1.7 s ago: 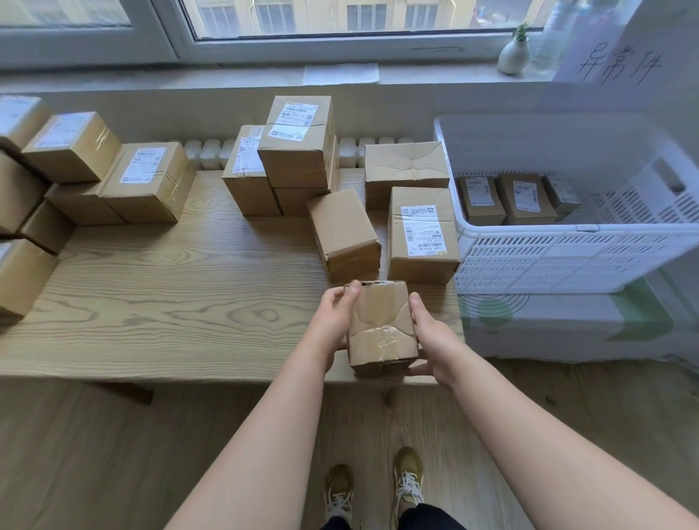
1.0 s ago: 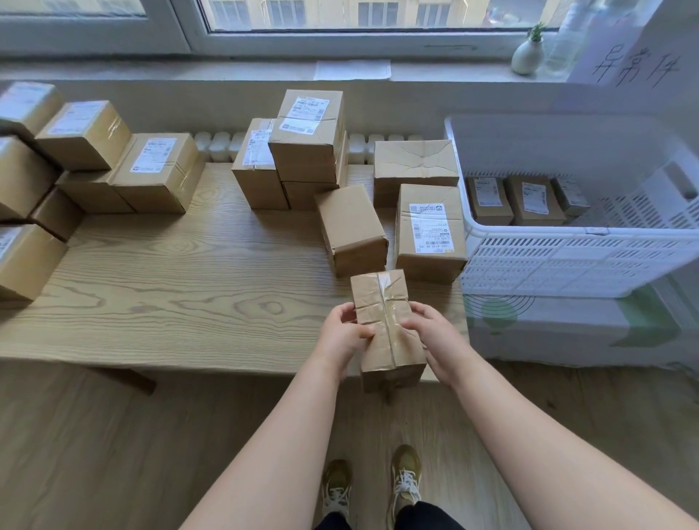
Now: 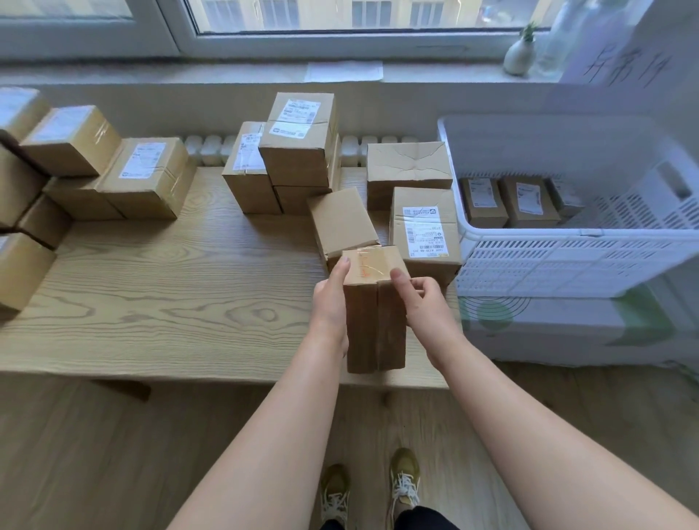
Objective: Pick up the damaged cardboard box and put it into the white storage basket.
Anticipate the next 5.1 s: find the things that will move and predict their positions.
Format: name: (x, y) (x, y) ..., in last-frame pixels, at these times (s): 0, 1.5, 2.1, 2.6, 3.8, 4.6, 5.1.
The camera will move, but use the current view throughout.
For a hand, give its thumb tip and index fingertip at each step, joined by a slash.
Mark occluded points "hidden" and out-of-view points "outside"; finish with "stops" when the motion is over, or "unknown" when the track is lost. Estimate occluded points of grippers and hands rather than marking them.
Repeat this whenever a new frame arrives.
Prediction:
small creased cardboard box: (375, 306) (381, 319) (393, 317) (380, 330) (383, 346) (511, 339) (686, 296)
left hand: (348, 261)/(356, 274) (345, 307)/(359, 314) (371, 330)/(379, 344) (358, 347)/(338, 326) (370, 351)/(350, 345) (518, 325)/(474, 320) (694, 287)/(633, 294)
right hand: (396, 268)/(403, 282) (386, 299)/(409, 255) (409, 266)/(414, 278) (403, 320)/(407, 338) (391, 350)/(392, 347) (534, 356)/(522, 353) outside/(687, 313)

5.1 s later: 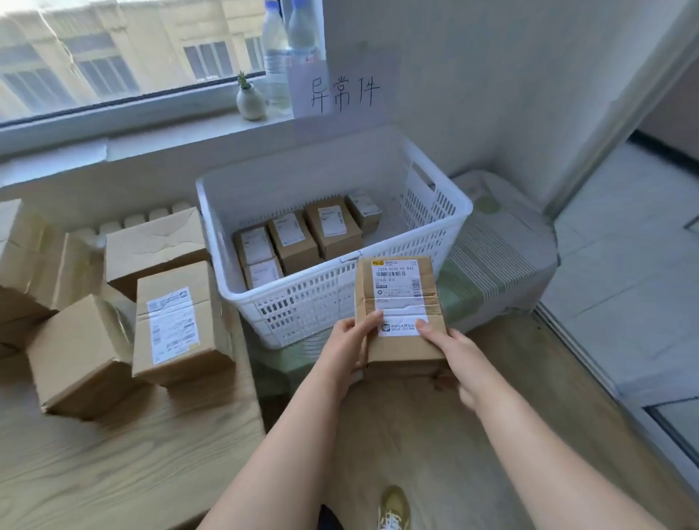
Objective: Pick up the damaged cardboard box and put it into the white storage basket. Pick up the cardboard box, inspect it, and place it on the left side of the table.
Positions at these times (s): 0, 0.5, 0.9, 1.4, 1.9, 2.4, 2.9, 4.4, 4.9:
small creased cardboard box: (399, 313) (399, 190) (356, 184) (319, 250) (310, 267) (309, 274) (306, 264) (292, 267) (292, 267)
left hand: (387, 310)/(373, 318) (388, 195)/(375, 206) (344, 187)/(343, 202) (306, 250)/(304, 266) (297, 272)/(285, 280) (287, 283)/(288, 285) (285, 271)/(285, 273) outside/(1, 496) outside
right hand: (413, 321)/(413, 323) (411, 197)/(409, 201) (368, 193)/(367, 193) (327, 244)/(328, 250) (320, 267)/(326, 271) (327, 275)/(327, 283) (331, 256)/(334, 261) (57, 444)/(63, 447) outside

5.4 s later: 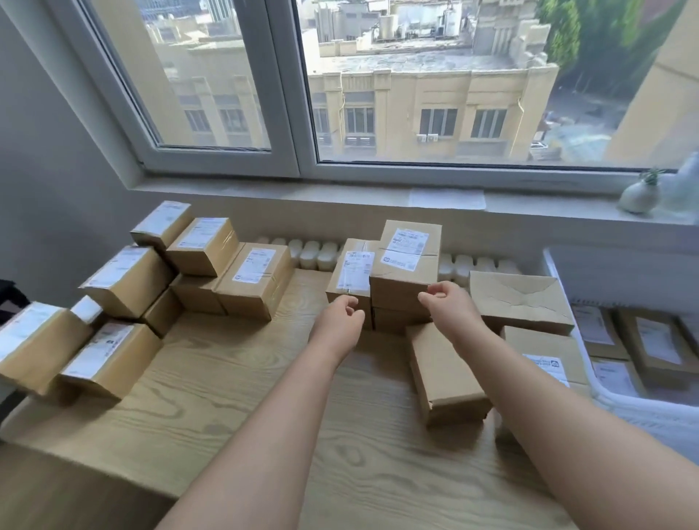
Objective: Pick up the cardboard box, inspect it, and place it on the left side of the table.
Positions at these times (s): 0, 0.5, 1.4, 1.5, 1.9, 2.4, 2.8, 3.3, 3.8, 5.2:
wide cardboard box with yellow-marked label: (406, 263) (415, 269) (373, 304) (358, 320) (336, 400) (335, 421) (333, 422) (340, 411) (331, 412) (321, 411)
left hand: (357, 308)/(356, 299) (373, 264)/(367, 262) (344, 306)/(328, 315) (331, 325)/(320, 326) (304, 408)/(298, 401) (305, 412)/(294, 410) (300, 412)/(294, 411) (292, 406)/(296, 408) (294, 397)/(297, 387) (262, 401)/(267, 392)
right hand: (423, 292)/(427, 286) (424, 267)/(436, 275) (376, 337)/(383, 322) (364, 355)/(362, 345) (322, 411)/(348, 416) (319, 426)/(330, 426) (323, 419)/(332, 429) (329, 400)/(339, 412) (304, 404)/(315, 405) (312, 412)/(316, 421)

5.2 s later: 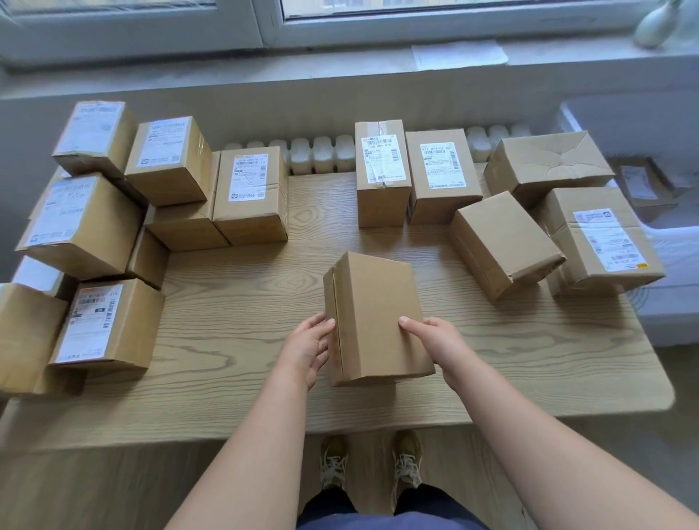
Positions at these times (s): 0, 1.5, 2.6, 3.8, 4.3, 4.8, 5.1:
left hand: (336, 324)/(331, 315) (349, 322)/(349, 317) (373, 301)/(365, 301) (347, 310)/(345, 309) (334, 311)/(342, 311) (361, 320)/(354, 323) (361, 321)/(353, 323)
right hand: (398, 319)/(403, 327) (411, 317)/(398, 329) (394, 310)/(397, 311) (393, 324)/(395, 323) (396, 323)/(403, 326) (395, 320)/(412, 316) (395, 323)/(410, 315)

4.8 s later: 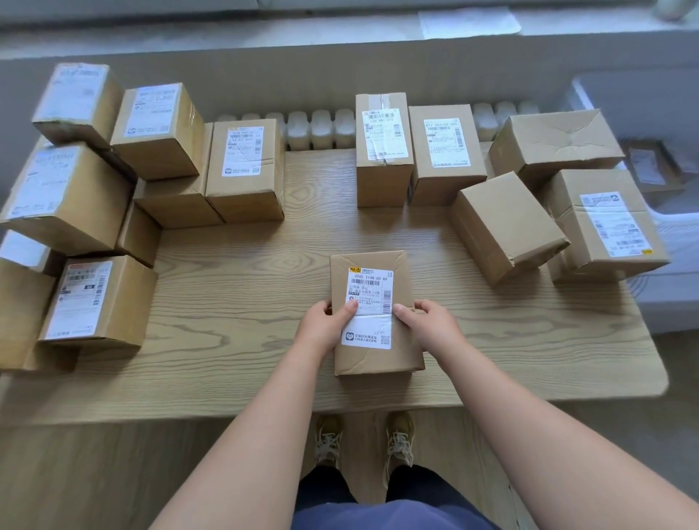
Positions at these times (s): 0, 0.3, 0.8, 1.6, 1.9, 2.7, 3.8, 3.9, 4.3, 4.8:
wide cardboard box with yellow-marked label: (376, 314) (376, 313) (379, 274) (382, 274) (380, 272) (382, 271) (380, 288) (380, 288) (380, 286) (388, 260)
left hand: (358, 302)/(351, 304) (358, 302)/(349, 305) (364, 280)/(340, 253) (348, 236)/(342, 238) (374, 246)/(347, 234) (369, 243)/(341, 240) (346, 304)/(342, 268) (349, 303)/(341, 269) (363, 297)/(338, 296) (362, 242)/(359, 241)
right hand: (393, 302)/(410, 298) (393, 305)/(408, 298) (405, 277)/(408, 269) (442, 245)/(439, 239) (400, 252)/(408, 240) (380, 309)/(407, 259) (410, 297)/(416, 262) (408, 297)/(421, 266) (406, 295)/(418, 295) (403, 250)/(411, 243)

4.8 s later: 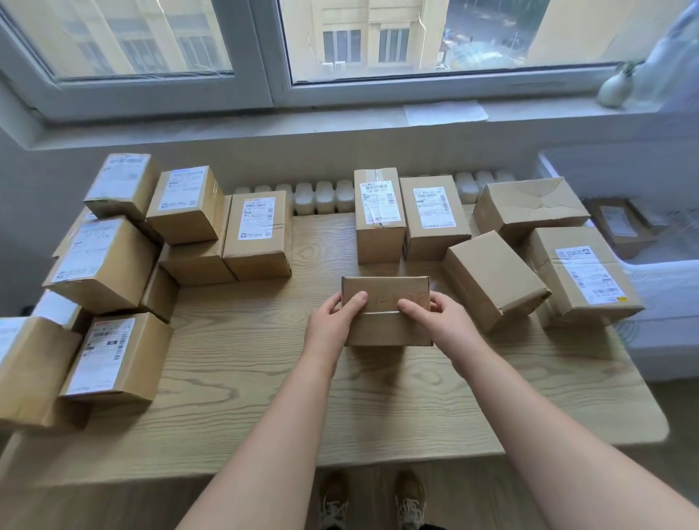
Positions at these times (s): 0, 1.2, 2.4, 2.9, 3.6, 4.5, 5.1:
wide cardboard box with yellow-marked label: (387, 311) (385, 324) (291, 335) (224, 330) (193, 316) (186, 317) (186, 317)
left hand: (363, 296)/(361, 295) (368, 296)/(362, 312) (252, 344)/(250, 336) (180, 352)/(184, 344) (154, 335)/(163, 323) (342, 235)/(339, 220) (363, 226)/(348, 226)
right hand: (399, 303)/(407, 296) (395, 305)/(403, 304) (310, 327)/(312, 333) (241, 344)/(237, 329) (218, 329)/(229, 315) (400, 228)/(405, 219) (395, 221)/(406, 226)

